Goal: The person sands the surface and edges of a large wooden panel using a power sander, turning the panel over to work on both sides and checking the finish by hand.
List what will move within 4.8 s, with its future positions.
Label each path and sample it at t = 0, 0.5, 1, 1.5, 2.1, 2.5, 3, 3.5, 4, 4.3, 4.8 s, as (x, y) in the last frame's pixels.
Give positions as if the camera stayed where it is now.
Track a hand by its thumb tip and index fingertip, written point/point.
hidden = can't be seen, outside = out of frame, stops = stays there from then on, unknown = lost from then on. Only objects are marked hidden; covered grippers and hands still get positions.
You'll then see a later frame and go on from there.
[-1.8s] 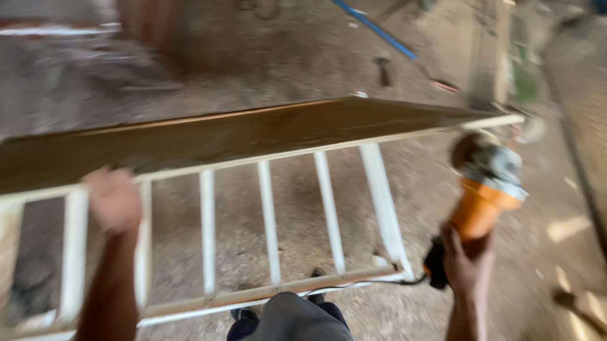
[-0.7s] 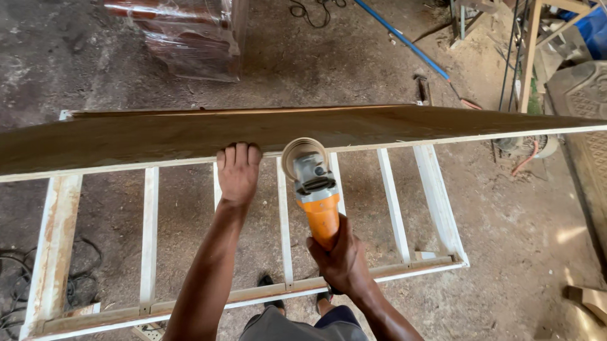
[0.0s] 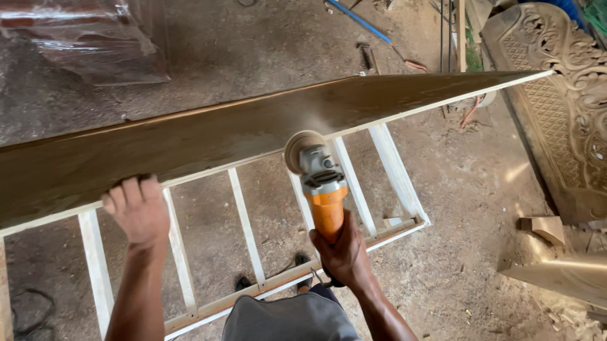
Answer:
orange angle grinder with sanding disc: (325, 195) (419, 170) (348, 185) (250, 210) (346, 186) (440, 170) (503, 191) (397, 205) (230, 183) (197, 184) (282, 165)
large wooden panel: (228, 137) (250, 130) (223, 134) (211, 147) (239, 134) (268, 137) (265, 131) (253, 134) (197, 126) (194, 123) (219, 99)
left hand: (147, 174)/(148, 180) (131, 192)/(141, 194) (163, 163)/(161, 166) (185, 168)/(186, 166) (119, 192)/(123, 197) (110, 208)/(116, 215) (145, 171)/(127, 169) (178, 138)/(138, 121) (155, 147)/(153, 139) (152, 146)/(150, 143) (125, 130)/(124, 129)
right hand: (314, 231)/(331, 212) (398, 198)/(409, 192) (339, 215)/(355, 200) (250, 246)/(266, 223) (335, 221)/(350, 205) (422, 200)/(432, 194) (476, 209)/(483, 204) (380, 234)/(388, 219) (219, 217)/(240, 198) (187, 220)/(211, 199) (267, 200)/(288, 185)

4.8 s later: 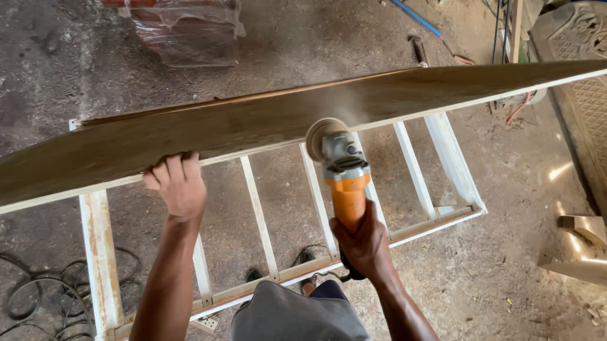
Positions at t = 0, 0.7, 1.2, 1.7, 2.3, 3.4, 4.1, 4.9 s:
orange angle grinder with sanding disc: (347, 186) (335, 193) (311, 183) (428, 164) (421, 183) (425, 194) (236, 171) (445, 134)
large wooden panel: (280, 118) (290, 126) (305, 114) (320, 113) (343, 113) (341, 111) (290, 92) (341, 80)
left hand: (195, 152)/(195, 152) (211, 150)/(211, 144) (206, 147)/(210, 144) (182, 169)/(185, 163) (180, 182)/(182, 178) (190, 115)/(164, 103) (143, 122)/(145, 119) (130, 124)/(130, 125)
right hand: (335, 220)/(353, 204) (331, 226)/(346, 210) (311, 218)/(327, 196) (414, 193)/(424, 185) (420, 213)/(433, 193) (411, 231)/(418, 214) (235, 209)/(255, 185) (424, 164)/(433, 156)

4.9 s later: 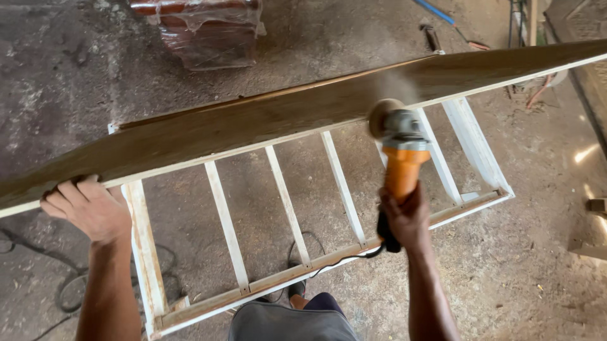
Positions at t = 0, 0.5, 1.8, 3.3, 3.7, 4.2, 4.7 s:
orange angle grinder with sanding disc: (404, 161) (410, 213) (156, 178) (253, 184) (142, 184) (143, 182) (286, 159)
large wooden panel: (303, 110) (320, 135) (290, 89) (322, 117) (288, 121) (284, 101) (337, 92)
left hand: (95, 179)/(95, 179) (159, 150)/(144, 140) (62, 143)/(63, 142) (137, 147)/(126, 143) (136, 157)/(130, 154) (119, 152)/(112, 146) (104, 153)/(99, 149)
right hand: (384, 193)/(395, 183) (387, 239)/(397, 229) (150, 218)/(179, 193) (244, 221)/(260, 204) (141, 229)/(162, 203) (143, 228)/(164, 198) (272, 203)/(296, 192)

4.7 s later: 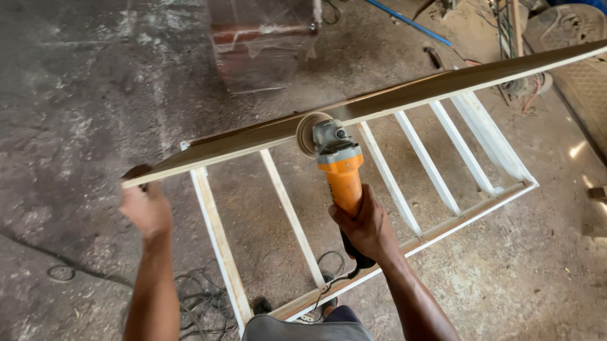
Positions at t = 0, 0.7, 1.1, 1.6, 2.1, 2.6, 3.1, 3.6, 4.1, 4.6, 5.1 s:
orange angle grinder with sanding disc: (341, 168) (466, 159) (350, 169) (314, 166) (459, 132) (562, 122) outside outside outside (521, 312) outside
large wooden panel: (370, 104) (371, 89) (365, 103) (358, 96) (357, 95) (365, 108) (374, 113) (365, 163) (382, 187) (364, 259) (364, 259)
left hand: (150, 173)/(146, 170) (219, 133)/(211, 107) (231, 142)/(218, 139) (192, 150)/(192, 147) (188, 164)/(174, 159) (172, 206)/(156, 206) (183, 187)/(168, 194) (342, 200)/(338, 202) (370, 263)/(373, 263) outside outside
right hand: (334, 208)/(351, 197) (429, 192)/(437, 178) (338, 206)/(350, 190) (310, 210)/(325, 189) (423, 173)/(432, 163) (515, 153)/(520, 145) (601, 198)/(597, 197) outside outside (515, 332)/(506, 331) outside

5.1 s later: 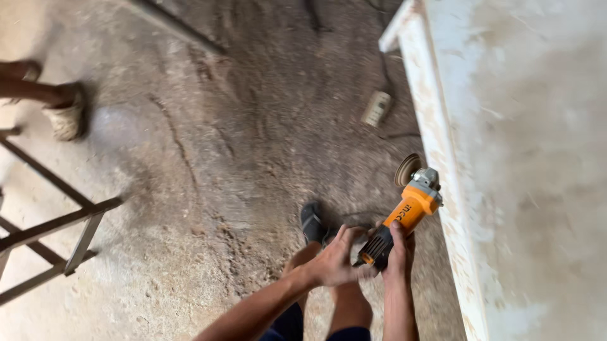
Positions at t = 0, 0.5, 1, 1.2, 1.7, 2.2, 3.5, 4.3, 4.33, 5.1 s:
orange angle grinder with sanding disc: (410, 210) (245, 176) (189, 186) (196, 184) (224, 169) stops
large wooden panel: (531, 152) (531, 152) (531, 152) (531, 152) (531, 152) (531, 152) (578, 225) (582, 225) (579, 227) (496, 237)
left hand: (372, 275)/(368, 236) (259, 209)/(252, 203) (216, 202)/(201, 210) (222, 198)/(201, 205) (286, 204)/(265, 194) (410, 226)/(398, 214) (424, 235)/(417, 247) (427, 239)/(420, 238) (429, 238)/(424, 239) (424, 227)/(408, 213)
right hand: (395, 225)/(393, 221) (285, 195)/(297, 182) (353, 207)/(368, 198) (343, 209)/(355, 199) (378, 259)/(389, 255) (459, 311)/(448, 306) (459, 327)/(444, 323) (467, 329)/(457, 328) (467, 326)/(458, 325) (450, 307)/(437, 318)

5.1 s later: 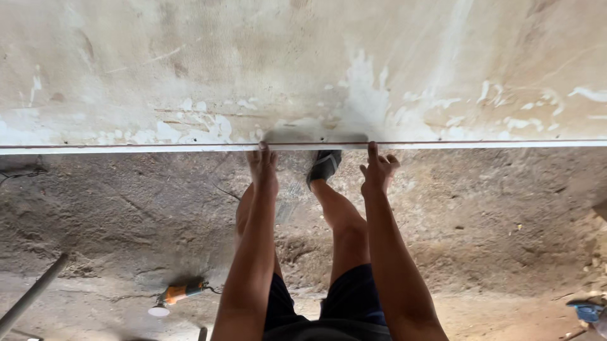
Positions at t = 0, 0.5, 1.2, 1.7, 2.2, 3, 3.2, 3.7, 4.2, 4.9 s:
large wooden panel: (299, 62) (284, 72) (215, 59) (215, 59) (232, 55) (234, 69) (243, 79) (282, 54) stops
left hand: (264, 145)/(254, 143) (271, 140)/(273, 130) (229, 155)/(202, 141) (180, 156)/(147, 133) (151, 142)/(132, 111) (155, 115)/(151, 103) (150, 113)/(149, 103) (221, 138)/(215, 114) (225, 128)/(236, 110) (335, 151)/(360, 139)
right hand: (370, 145)/(384, 154) (353, 137)/(346, 135) (326, 130)/(354, 120) (272, 147)/(282, 107) (267, 157)/(271, 114) (219, 112)/(237, 71) (216, 92)/(230, 49) (283, 145)/(310, 113) (285, 140)/(310, 114) (392, 175)/(425, 165)

